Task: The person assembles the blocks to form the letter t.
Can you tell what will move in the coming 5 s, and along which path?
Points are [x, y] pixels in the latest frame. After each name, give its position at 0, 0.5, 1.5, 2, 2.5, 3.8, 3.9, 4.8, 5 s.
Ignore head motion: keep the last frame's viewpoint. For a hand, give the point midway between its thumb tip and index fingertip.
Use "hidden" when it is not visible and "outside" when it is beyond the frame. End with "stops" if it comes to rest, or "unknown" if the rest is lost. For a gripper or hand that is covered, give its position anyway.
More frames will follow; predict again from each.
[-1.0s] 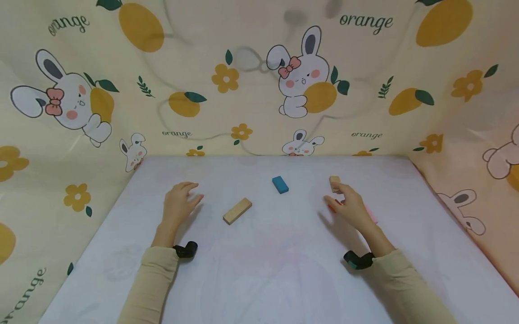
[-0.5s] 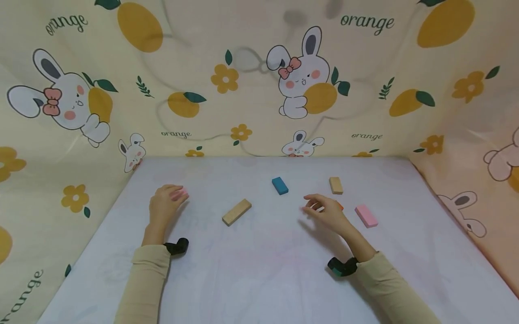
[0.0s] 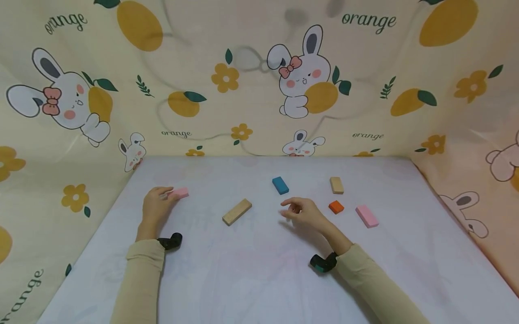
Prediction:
long plain wooden block: [237, 212] [237, 212] [237, 212] [239, 212] [239, 211] [251, 212] [253, 212] [268, 222] [271, 223]
right hand: [289, 210] [269, 209] [252, 205] [253, 209] [253, 209] [267, 213] [269, 215] [284, 225] [287, 226]

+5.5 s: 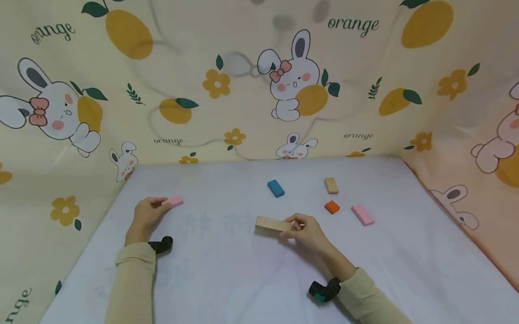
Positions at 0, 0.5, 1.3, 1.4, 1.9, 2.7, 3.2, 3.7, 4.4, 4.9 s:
right hand: [289, 228] [295, 229] [296, 236] [295, 238] [294, 231] [287, 227] stops

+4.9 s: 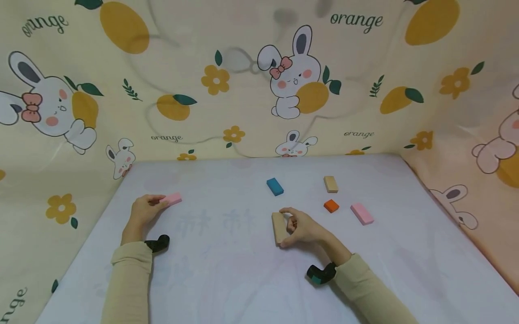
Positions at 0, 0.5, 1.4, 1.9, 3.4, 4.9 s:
pink block: [171, 199] [171, 199] [171, 199] [175, 201] [197, 192] [220, 192]
left hand: [174, 199] [173, 199] [175, 203] [179, 202] [200, 194] [224, 193]

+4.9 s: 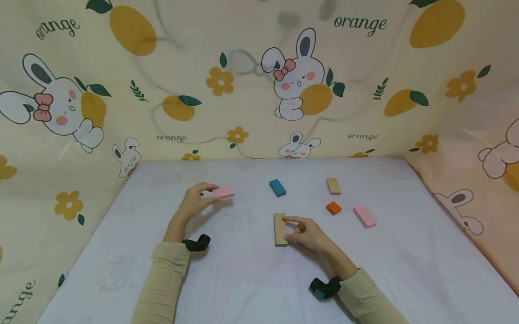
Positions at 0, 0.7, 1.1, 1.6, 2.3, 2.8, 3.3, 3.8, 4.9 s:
pink block: [223, 192] [233, 194] [237, 195] [242, 196] [251, 199] [258, 200] [263, 201] [266, 203] [269, 207]
left hand: [227, 193] [237, 195] [240, 196] [246, 198] [254, 200] [261, 201] [267, 201] [270, 203] [273, 208]

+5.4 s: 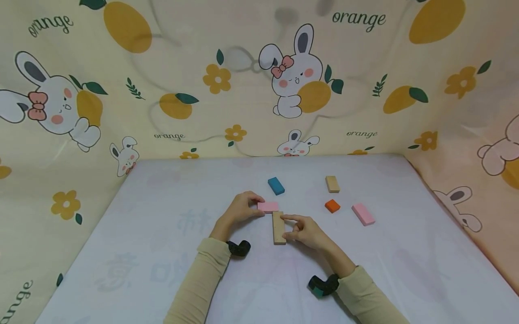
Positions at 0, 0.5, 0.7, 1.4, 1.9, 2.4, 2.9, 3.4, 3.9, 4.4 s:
left hand: [272, 208] [272, 209] [272, 208] [271, 207] [279, 214] [287, 223] stops
right hand: [290, 226] [290, 226] [290, 226] [290, 226] [290, 226] [295, 222] [307, 219] [322, 206] [333, 195] [341, 189]

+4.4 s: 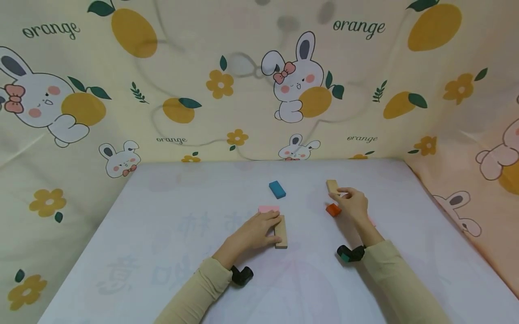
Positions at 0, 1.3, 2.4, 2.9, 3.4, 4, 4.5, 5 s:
short plain wooden block: [332, 187] [334, 193] [334, 185] [332, 186] [327, 185] [320, 187] [310, 193] [303, 196]
right hand: [342, 192] [343, 198] [346, 189] [344, 189] [340, 188] [333, 190] [323, 195] [317, 198]

